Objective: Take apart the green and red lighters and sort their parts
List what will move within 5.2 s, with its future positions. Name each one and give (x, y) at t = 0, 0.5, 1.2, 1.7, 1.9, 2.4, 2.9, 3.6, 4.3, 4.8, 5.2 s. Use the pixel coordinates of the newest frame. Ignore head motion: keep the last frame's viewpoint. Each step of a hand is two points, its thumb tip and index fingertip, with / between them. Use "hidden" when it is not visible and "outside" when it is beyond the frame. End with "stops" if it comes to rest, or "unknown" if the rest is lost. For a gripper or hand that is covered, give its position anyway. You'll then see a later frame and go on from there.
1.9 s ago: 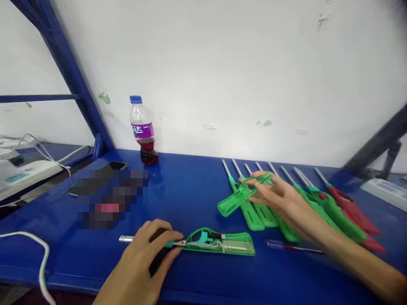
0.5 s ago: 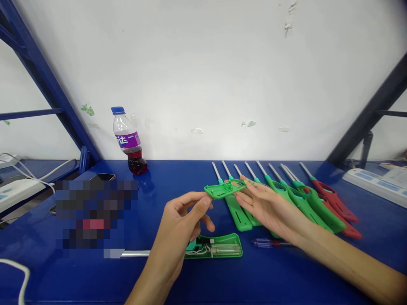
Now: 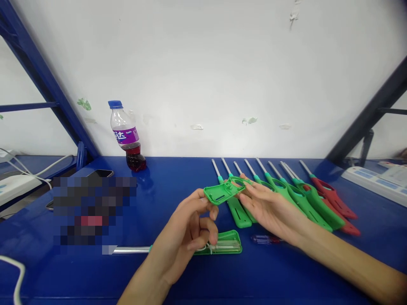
green lighter shell half: (225, 191) (224, 195) (231, 180) (226, 196) (226, 196) (214, 208) (210, 209) stops
green lighter shell half: (220, 243) (220, 243) (220, 243) (220, 243) (220, 243) (220, 243) (207, 247) (209, 247) (209, 249) (209, 246) (206, 247)
teal lighter trigger: (191, 241) (191, 241) (191, 241) (191, 241) (191, 241) (191, 241) (193, 244) (195, 240) (193, 243) (197, 233) (181, 218)
clear lighter fuel tank: (226, 246) (226, 246) (226, 246) (226, 246) (226, 246) (226, 246) (220, 250) stops
left hand: (219, 198)/(213, 207) (211, 199)/(205, 220) (202, 197)/(195, 216) (179, 207)/(181, 215) (177, 208)/(181, 212) (181, 240)/(183, 247) (179, 242)/(183, 254) (189, 242)/(186, 249) (187, 243)/(183, 253) (176, 239)/(187, 243) (172, 216)/(172, 227)
right hand: (243, 186)/(240, 175) (242, 187)/(239, 174) (251, 174)/(245, 171) (244, 181)/(240, 182) (242, 183)/(241, 186) (229, 213)/(223, 210) (223, 254)/(224, 247) (223, 255)/(223, 247) (223, 258)/(224, 250) (223, 254)/(223, 247) (223, 254)/(223, 249)

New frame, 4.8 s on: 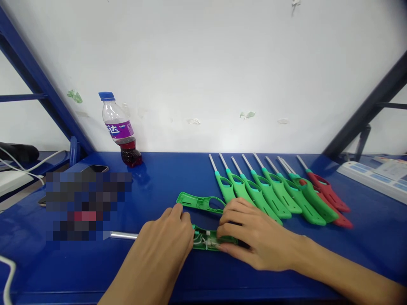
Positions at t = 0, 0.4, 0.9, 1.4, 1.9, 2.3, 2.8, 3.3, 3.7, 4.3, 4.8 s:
metal lighter nozzle with wires: (127, 236) (127, 236) (155, 244) (161, 227) (159, 218) (146, 223) (143, 215) (140, 207) (139, 201) (129, 205) (137, 205)
teal lighter trigger: (193, 227) (177, 213) (162, 212) stops
clear lighter fuel tank: (213, 242) (213, 244) (213, 244) (216, 243) (221, 219) (221, 222) (223, 215) (222, 211) (206, 208) (191, 209) (190, 210)
left hand: (171, 233)/(182, 237) (168, 211)/(167, 222) (158, 248)/(167, 234) (167, 225)/(174, 216) (176, 212)/(172, 227) (160, 219)/(161, 222) unknown
right hand: (217, 248)/(218, 241) (218, 247)/(218, 242) (218, 247)/(218, 242) (217, 251)/(219, 241) (224, 226)/(216, 216) (227, 227)/(218, 219) (227, 216)/(223, 210) (228, 213)/(219, 211) (205, 213)/(198, 210) (181, 216)/(196, 221) (171, 228)/(193, 223)

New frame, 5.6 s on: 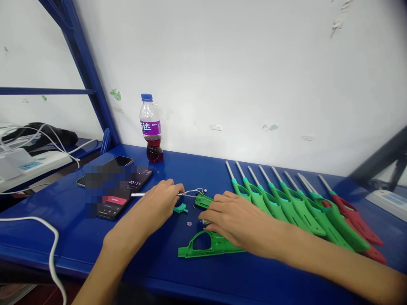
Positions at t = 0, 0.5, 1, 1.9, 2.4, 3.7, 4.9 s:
green lighter shell half: (204, 202) (216, 206) (220, 209) (223, 216) (205, 175) (198, 175) (210, 178)
green lighter shell half: (214, 245) (214, 245) (214, 245) (214, 245) (214, 245) (242, 184) (211, 182)
metal lighter nozzle with wires: (175, 195) (179, 191) (186, 192) (138, 202) stops
left hand: (177, 196)/(179, 198) (180, 194)/(181, 192) (179, 192)/(184, 187) (228, 220)/(227, 215) (198, 176)/(194, 207) (210, 181)/(204, 171) (212, 165)/(212, 172)
right hand: (205, 230)/(202, 224) (223, 210)/(226, 206) (226, 214)/(224, 207) (238, 209)/(229, 212) (246, 202)/(242, 206) (248, 185)/(232, 174) (224, 193)/(210, 175)

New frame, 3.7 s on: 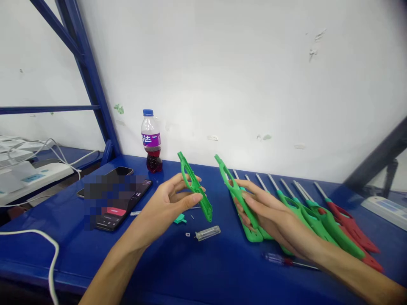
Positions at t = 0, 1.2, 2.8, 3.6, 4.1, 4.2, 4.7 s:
green lighter shell half: (195, 186) (205, 189) (205, 170) (207, 168) (209, 167) (209, 167) (213, 168)
green lighter shell half: (237, 193) (208, 192) (205, 167) (207, 166) (209, 165) (209, 165) (213, 166)
green utility lighter: (251, 231) (251, 231) (251, 231) (241, 212) (237, 205) (237, 204) (235, 211)
green utility lighter: (242, 189) (242, 189) (242, 189) (249, 204) (252, 212) (253, 213) (252, 223)
green utility lighter: (268, 212) (268, 212) (268, 212) (272, 223) (273, 228) (273, 229) (277, 234)
left hand: (206, 192)/(201, 182) (208, 177)/(209, 182) (180, 168)/(179, 168) (182, 173)/(184, 179) (183, 177)/(188, 184) (184, 178)/(188, 184) (203, 234)/(210, 226)
right hand: (242, 195)/(228, 184) (221, 203)/(207, 185) (208, 172)/(205, 163) unknown

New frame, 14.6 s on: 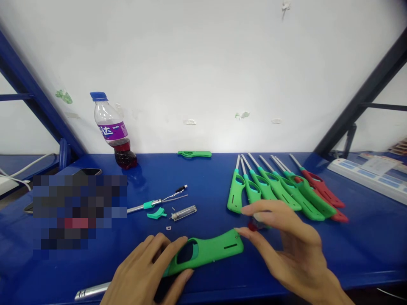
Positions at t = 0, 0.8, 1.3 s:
purple-handled screwdriver: (258, 224) (261, 225) (254, 238)
right hand: (247, 225)/(257, 217) (256, 227)/(264, 216) (246, 236)/(237, 233)

